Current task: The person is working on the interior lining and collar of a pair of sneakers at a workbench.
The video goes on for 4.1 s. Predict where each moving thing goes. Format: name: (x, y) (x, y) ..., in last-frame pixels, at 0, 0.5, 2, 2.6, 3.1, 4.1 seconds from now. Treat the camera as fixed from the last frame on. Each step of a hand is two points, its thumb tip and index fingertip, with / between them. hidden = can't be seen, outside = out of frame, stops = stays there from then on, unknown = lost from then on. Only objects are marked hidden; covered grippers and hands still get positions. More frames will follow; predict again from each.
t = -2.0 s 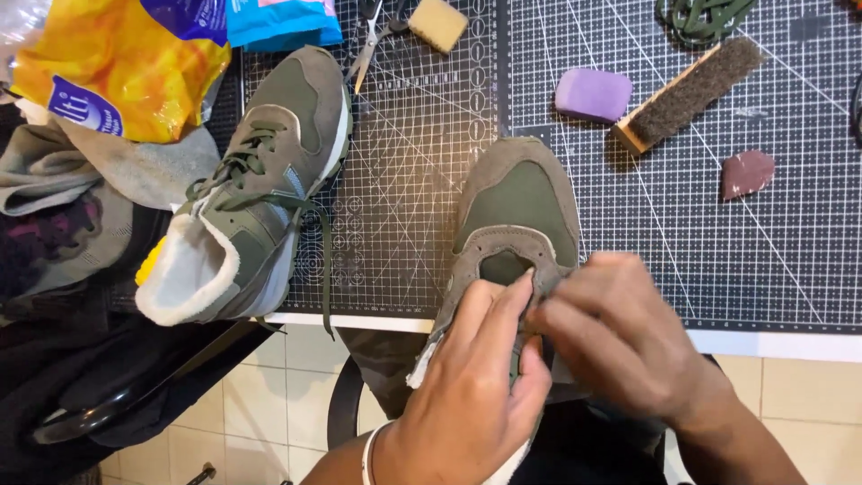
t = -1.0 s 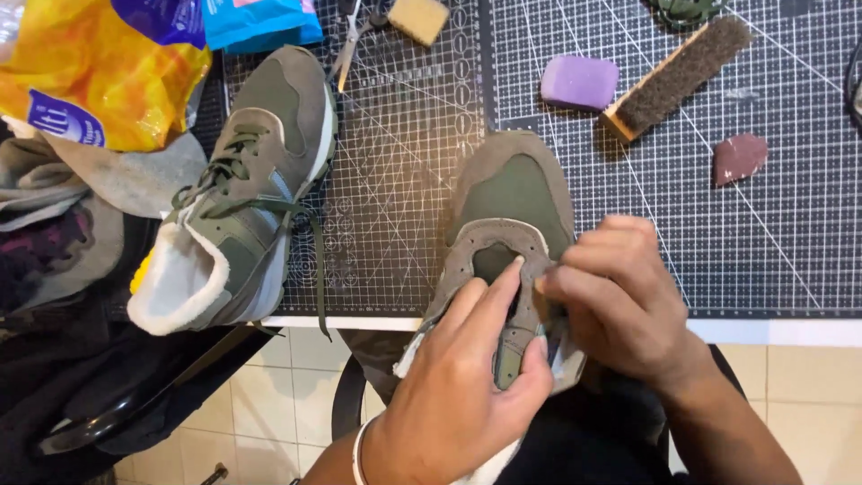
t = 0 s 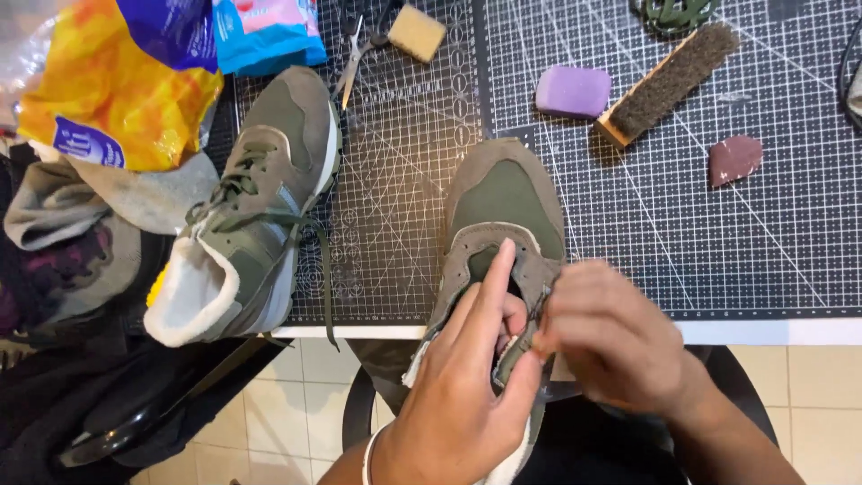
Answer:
right hand: (558, 326)/(543, 334) (561, 343)/(537, 336) (555, 345)/(527, 330) (546, 335)/(527, 329) (544, 349)/(525, 332) (545, 318)/(527, 322)

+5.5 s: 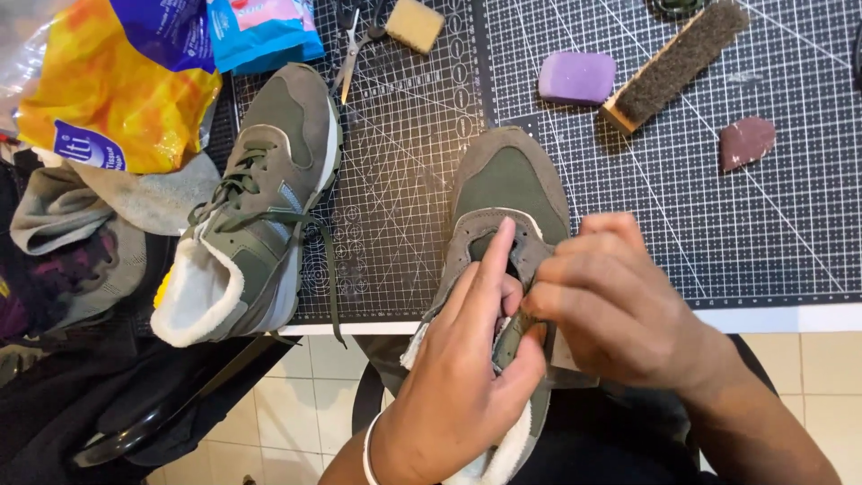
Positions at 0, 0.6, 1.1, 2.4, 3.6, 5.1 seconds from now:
unlaced green and grey sneaker: (496, 272) (493, 272) (500, 273) (502, 276) (474, 250) (439, 255)
left hand: (532, 331)/(504, 223) (533, 330)/(500, 222) (537, 332)/(504, 225) (528, 332)/(498, 227) (482, 268)/(515, 257) (478, 280)/(501, 260)
right hand: (561, 286)/(538, 304) (546, 304)/(524, 310) (553, 300)/(525, 302) (547, 329)/(533, 316) (606, 272)/(597, 264) (540, 262)/(538, 249)

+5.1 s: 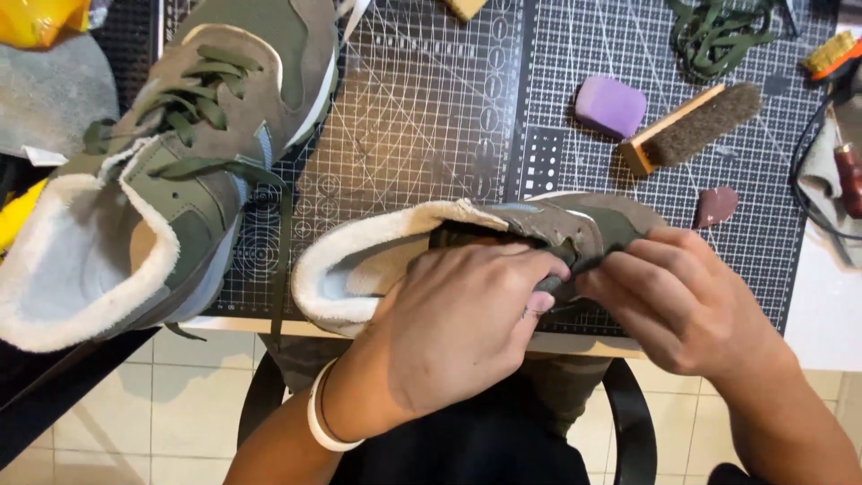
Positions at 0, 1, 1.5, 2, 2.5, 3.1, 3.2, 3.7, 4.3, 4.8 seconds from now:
unlaced green and grey sneaker: (485, 263) (481, 264) (475, 266) (474, 264) (475, 263) (476, 268) (481, 269) (487, 283) (526, 308) (488, 282)
left hand: (542, 302)/(559, 282) (531, 301)/(546, 300) (529, 304)/(555, 291) (525, 301)/(554, 287) (537, 302)/(557, 282) (538, 307)/(557, 289) (534, 306)/(555, 283) (544, 321)/(566, 298) (619, 303)/(567, 288) (566, 241)/(571, 283)
right hand: (585, 288)/(593, 276) (568, 298)/(575, 298) (574, 295)/(591, 305) (581, 288)/(606, 282) (577, 305)/(580, 294) (584, 288)/(598, 284) (564, 311)/(578, 309) (634, 279)/(613, 284) (673, 239)/(663, 227) (618, 238)/(616, 235)

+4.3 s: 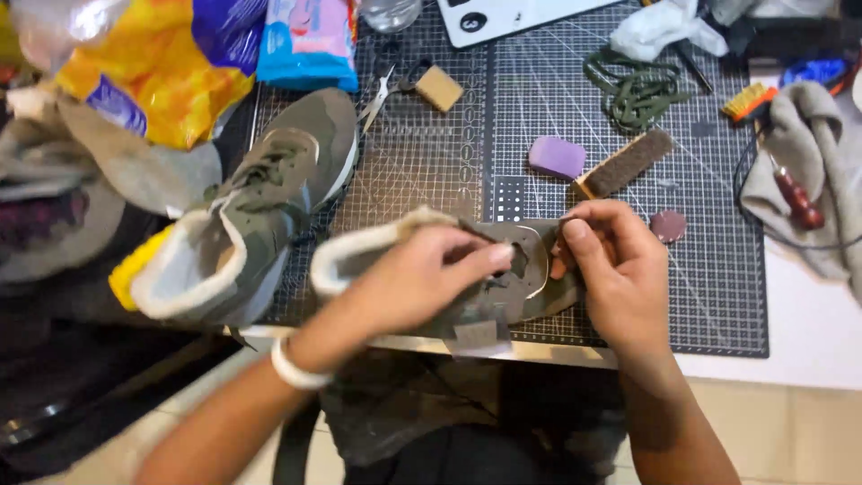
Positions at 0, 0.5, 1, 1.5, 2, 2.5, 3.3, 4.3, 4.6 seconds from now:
unlaced green and grey sneaker: (461, 272) (446, 265) (417, 266) (418, 265) (423, 266) (415, 264) (415, 267) (445, 262) (436, 257)
left hand: (509, 254)/(502, 266) (494, 229)/(507, 264) (470, 223)/(485, 261) (474, 226)/(490, 262) (480, 229)/(496, 262) (474, 226)/(487, 263) (475, 229)/(489, 266) (497, 221)/(509, 263) (482, 209)/(493, 252)
right hand: (574, 223)/(568, 217) (530, 224)/(528, 221) (494, 228)/(496, 235) (495, 227)/(496, 236) (494, 218)/(492, 228) (497, 226)/(497, 238) (491, 234)/(491, 243) (537, 227)/(536, 224) (517, 226)/(518, 229)

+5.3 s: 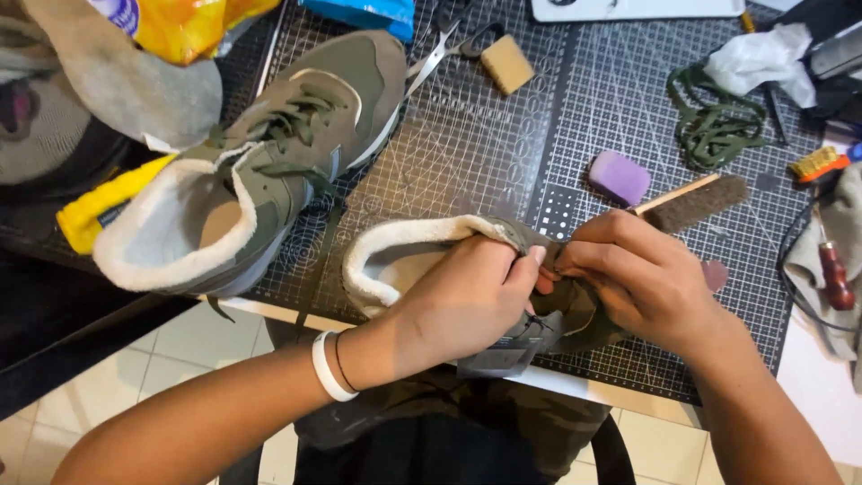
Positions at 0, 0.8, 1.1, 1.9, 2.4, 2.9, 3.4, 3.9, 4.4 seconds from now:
left hand: (541, 250)/(525, 310) (538, 255)/(541, 292) (541, 253)/(537, 293) (536, 253)/(525, 295) (540, 250)/(549, 289) (539, 250)/(549, 295) (540, 257)/(545, 293) (540, 254)/(556, 292) (538, 256)/(530, 302)
right hand: (587, 262)/(564, 255) (587, 256)/(565, 251) (574, 263)/(557, 262) (580, 254)/(551, 258) (586, 259)/(583, 268) (559, 257)/(563, 258) (559, 255)/(563, 263) (596, 249)/(593, 252) (568, 268)/(554, 260)

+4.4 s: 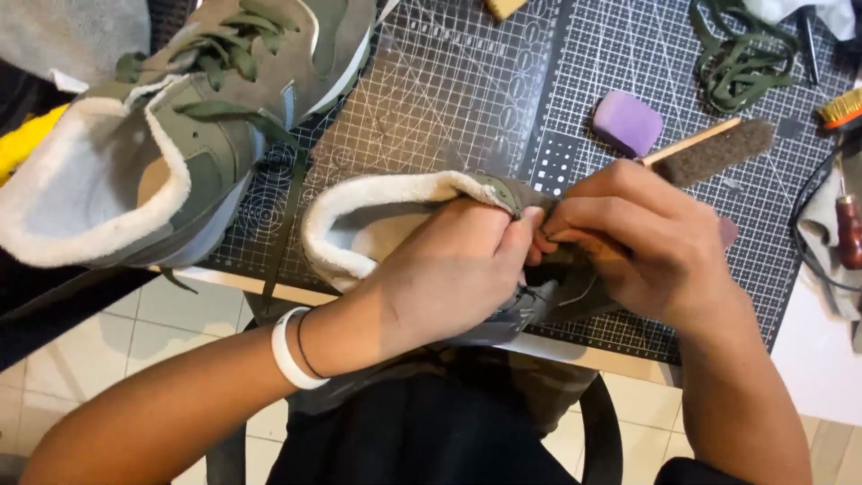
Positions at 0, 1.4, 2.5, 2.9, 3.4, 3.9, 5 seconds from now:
unlaced green and grey sneaker: (461, 251) (472, 253) (525, 296) (497, 268) (483, 250) (471, 244) (470, 248)
left hand: (536, 213)/(525, 266) (543, 213)/(545, 259) (597, 281)/(529, 311) (551, 272)/(492, 273) (514, 275)/(469, 272) (528, 261)/(462, 269) (548, 264)/(486, 281)
right hand: (571, 227)/(554, 218) (580, 225)/(564, 209) (621, 271)/(635, 254) (587, 285)/(600, 266) (552, 304)/(552, 293) (554, 304)/(535, 288) (553, 300)/(552, 302)

